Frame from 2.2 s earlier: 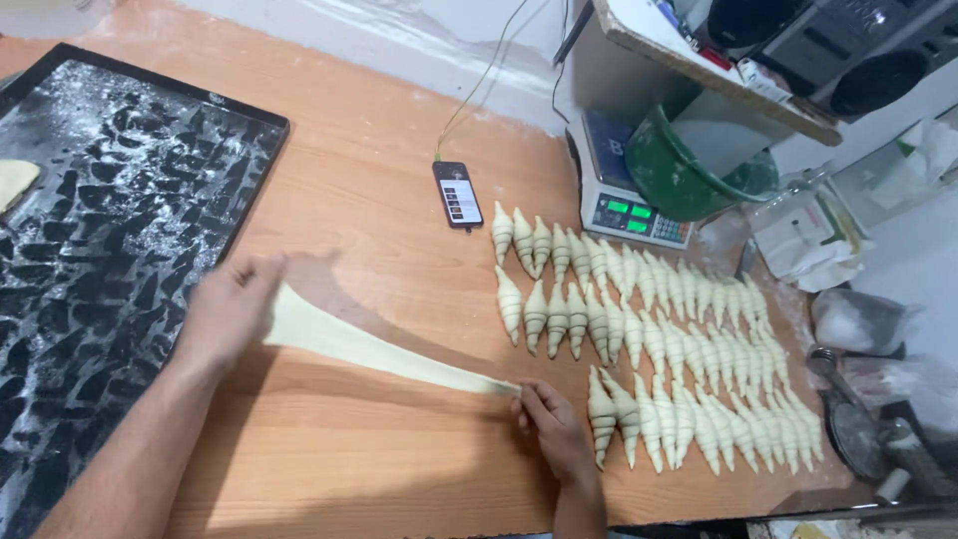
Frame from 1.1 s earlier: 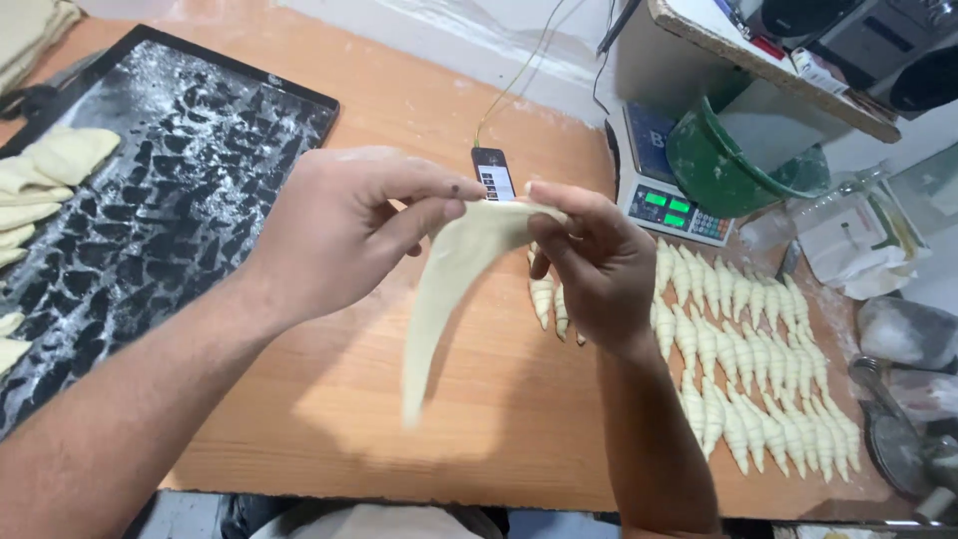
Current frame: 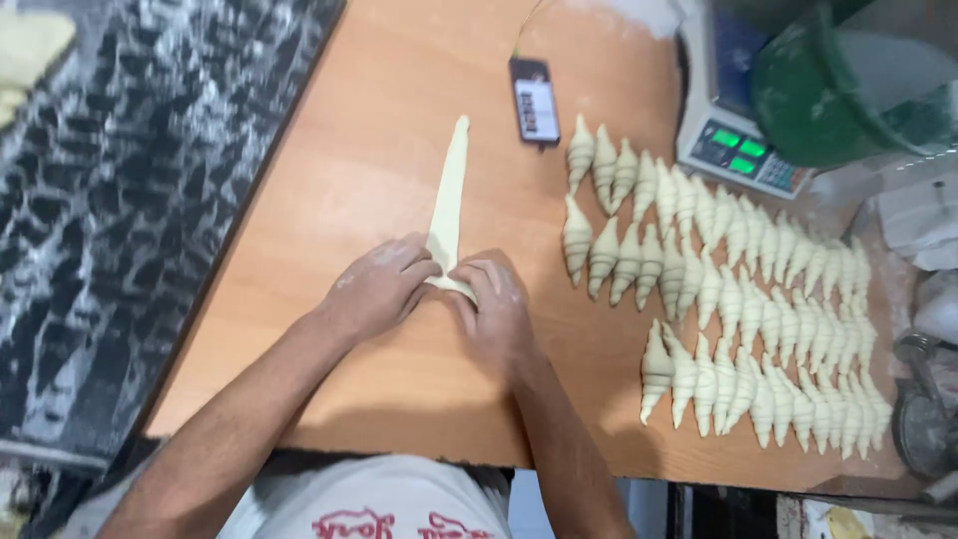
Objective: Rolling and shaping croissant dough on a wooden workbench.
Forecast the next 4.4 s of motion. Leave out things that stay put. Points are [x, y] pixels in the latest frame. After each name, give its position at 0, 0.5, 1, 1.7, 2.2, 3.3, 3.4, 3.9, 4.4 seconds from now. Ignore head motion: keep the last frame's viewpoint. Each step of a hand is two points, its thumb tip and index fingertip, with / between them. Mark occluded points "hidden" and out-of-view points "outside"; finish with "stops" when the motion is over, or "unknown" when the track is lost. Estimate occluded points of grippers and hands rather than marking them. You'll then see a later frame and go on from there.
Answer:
dough triangle for a croissant: [446, 240] [444, 226] [441, 267] [439, 294] [439, 258] [434, 306] [439, 308] [440, 244] [548, 322]
left hand: [429, 290]/[435, 277] [442, 270]/[426, 206] [414, 338]/[422, 296] [419, 318]/[426, 281] [433, 278]/[425, 208] [419, 336]/[427, 293] [417, 342]/[429, 297] [509, 205]/[468, 165] [529, 281]/[519, 232]
right hand: [449, 296]/[457, 276] [431, 278]/[472, 221] [444, 344]/[450, 304] [442, 325]/[454, 294] [427, 277]/[460, 215] [437, 332]/[446, 300] [431, 283]/[452, 274] [508, 334]/[531, 344] [556, 309]/[546, 287]

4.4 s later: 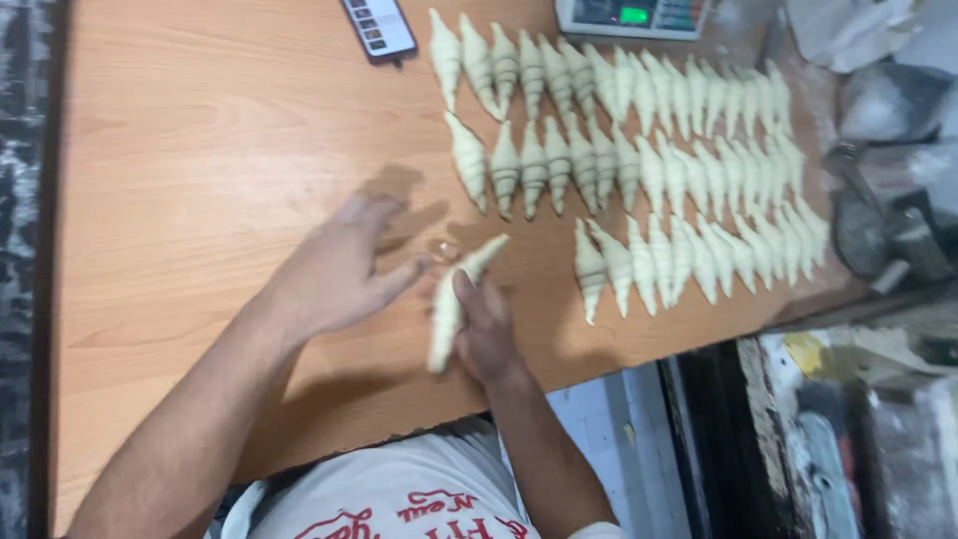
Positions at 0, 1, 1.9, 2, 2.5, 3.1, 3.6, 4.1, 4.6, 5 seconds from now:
dough triangle for a croissant: [452, 296] [568, 301] stops
dough triangle for a croissant: hidden outside [233, 281] [245, 291] [323, 302] [363, 338] [411, 381] [278, 295] [399, 367] [436, 469]
left hand: [419, 259]/[396, 205] [212, 245]/[200, 234] [95, 280]/[198, 242] [139, 279]/[223, 243] [294, 296]/[332, 293] [347, 281]/[363, 296] [439, 316]/[404, 325] [100, 164]/[117, 225] [343, 381]/[363, 349] [421, 471]/[375, 426]
right hand: [464, 276]/[450, 254] outside [272, 241]/[282, 204] [290, 272]/[288, 231] [321, 352]/[304, 339] [530, 269]/[501, 256] [414, 362]/[401, 375] [512, 343]/[508, 357] [362, 413]/[371, 380] [522, 417]/[507, 386]

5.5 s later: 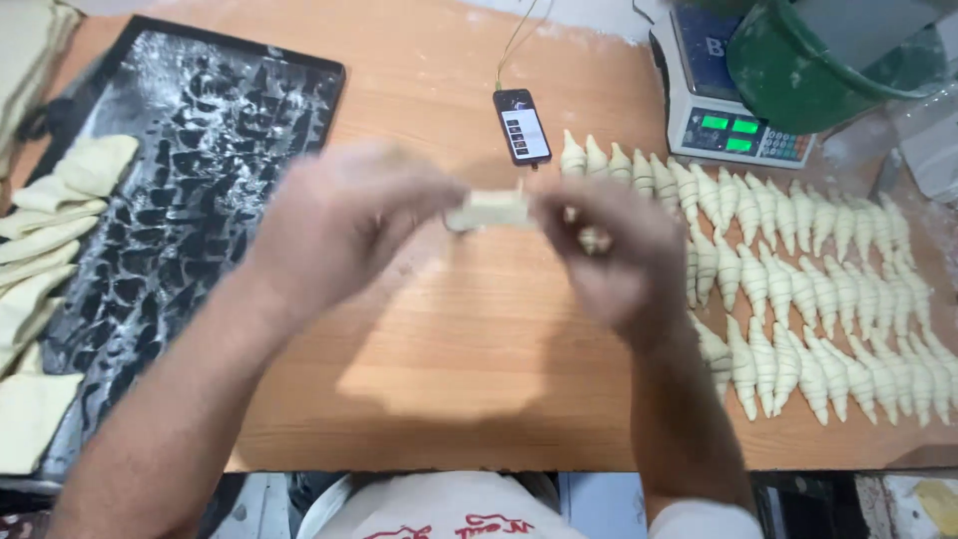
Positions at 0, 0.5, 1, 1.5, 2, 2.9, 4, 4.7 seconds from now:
dough triangle for a croissant: [491, 211] [432, 280] [434, 303] [434, 285] [436, 319] [437, 330] [437, 313] [434, 318]
left hand: [441, 193]/[452, 196] [434, 388]/[419, 330] [412, 363]/[426, 341] [436, 334]/[418, 262] [424, 413]/[425, 360] [440, 398]/[430, 334] [429, 333]/[423, 274] [434, 332]/[415, 264]
right hand: [537, 212]/[533, 197] [436, 382]/[446, 335] [448, 365]/[452, 344] [419, 343]/[454, 277] [432, 413]/[443, 354] [421, 394]/[450, 322] [438, 337]/[451, 293] [429, 340]/[447, 281]

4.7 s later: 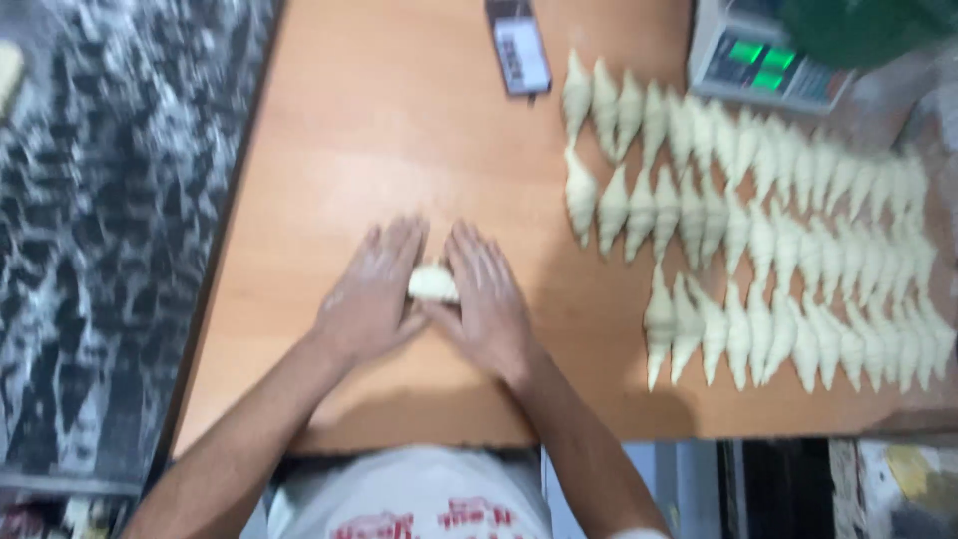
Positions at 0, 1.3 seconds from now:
dough triangle for a croissant: [433, 283] [460, 248]
left hand: [432, 298]/[415, 218] [456, 284]/[469, 234]
right hand: [425, 307]/[451, 242] [521, 371]/[532, 367]

